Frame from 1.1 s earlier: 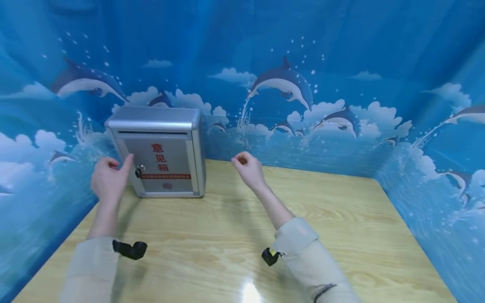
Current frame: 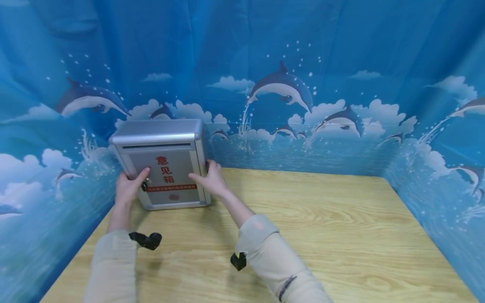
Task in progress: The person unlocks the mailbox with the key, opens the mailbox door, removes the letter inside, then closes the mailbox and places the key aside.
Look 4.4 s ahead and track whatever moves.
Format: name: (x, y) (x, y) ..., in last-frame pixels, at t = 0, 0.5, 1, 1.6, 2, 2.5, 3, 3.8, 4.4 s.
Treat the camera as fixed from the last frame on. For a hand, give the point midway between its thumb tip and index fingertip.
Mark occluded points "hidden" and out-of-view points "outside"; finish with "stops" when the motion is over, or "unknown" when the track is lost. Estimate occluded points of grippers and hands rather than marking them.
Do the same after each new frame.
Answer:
silver metal mailbox: (163, 166) (170, 167) (178, 163) (207, 151) (232, 150) (260, 154) (282, 162) (297, 170) (296, 171)
black-headed keys: (145, 184) (152, 187) (158, 183) (186, 173) (208, 174) (235, 176) (257, 181) (271, 188) (272, 187)
left hand: (137, 166) (145, 169) (152, 165) (182, 153) (204, 153) (232, 156) (254, 160) (270, 166) (267, 167)
right hand: (198, 166) (206, 165) (213, 162) (243, 152) (266, 152) (293, 158) (312, 164) (323, 173) (322, 172)

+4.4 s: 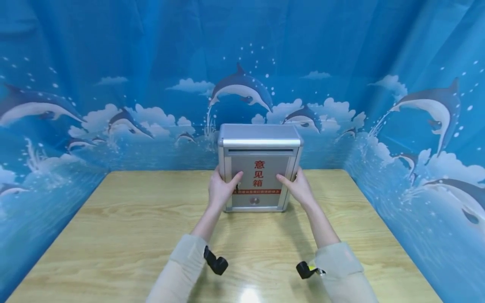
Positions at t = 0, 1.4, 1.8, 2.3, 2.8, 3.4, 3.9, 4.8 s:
left hand: (231, 167) (236, 142) stops
right hand: (284, 169) (256, 198) (238, 194) stops

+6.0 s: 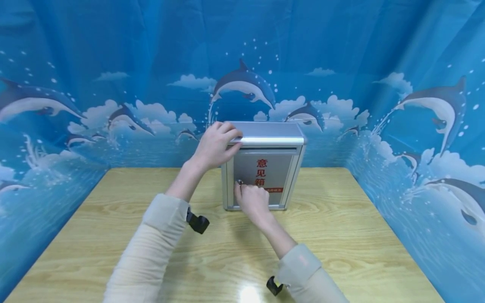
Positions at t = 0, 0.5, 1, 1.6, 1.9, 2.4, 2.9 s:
black-headed keys: (240, 183) (240, 187) (242, 194) (247, 204) (258, 216) (293, 228) hidden
right hand: (240, 192) (240, 195) (244, 203) (249, 214) (259, 221) (293, 231) (319, 228)

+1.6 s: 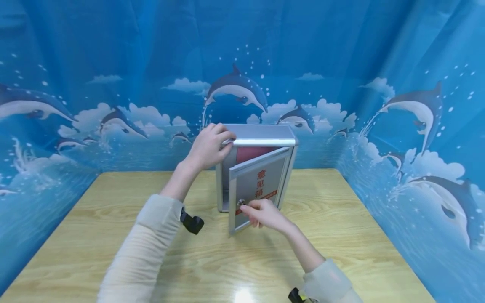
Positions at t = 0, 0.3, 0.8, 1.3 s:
black-headed keys: (242, 205) (252, 215) (286, 227) hidden
right hand: (244, 214) (253, 221) (286, 229) (311, 226)

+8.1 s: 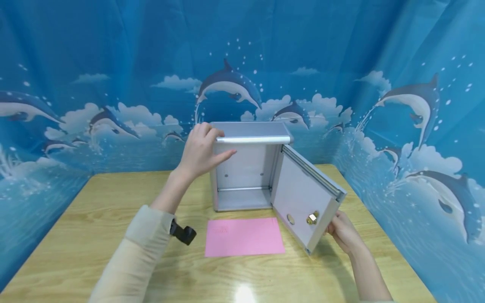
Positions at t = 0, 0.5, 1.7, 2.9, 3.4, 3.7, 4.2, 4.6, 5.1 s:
black-headed keys: hidden hidden (276, 226) (235, 203) (229, 192) (228, 188) stops

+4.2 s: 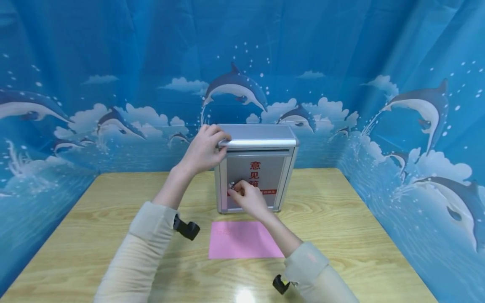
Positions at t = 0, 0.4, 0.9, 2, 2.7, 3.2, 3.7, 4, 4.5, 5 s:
black-headed keys: (233, 188) (232, 186) (234, 187) (232, 187) (232, 188) (233, 188) (232, 189) (232, 192) (258, 212) hidden
right hand: (230, 191) (233, 194) (231, 195) (231, 196) (231, 196) (230, 194) (229, 192) (229, 197) (258, 215) unknown

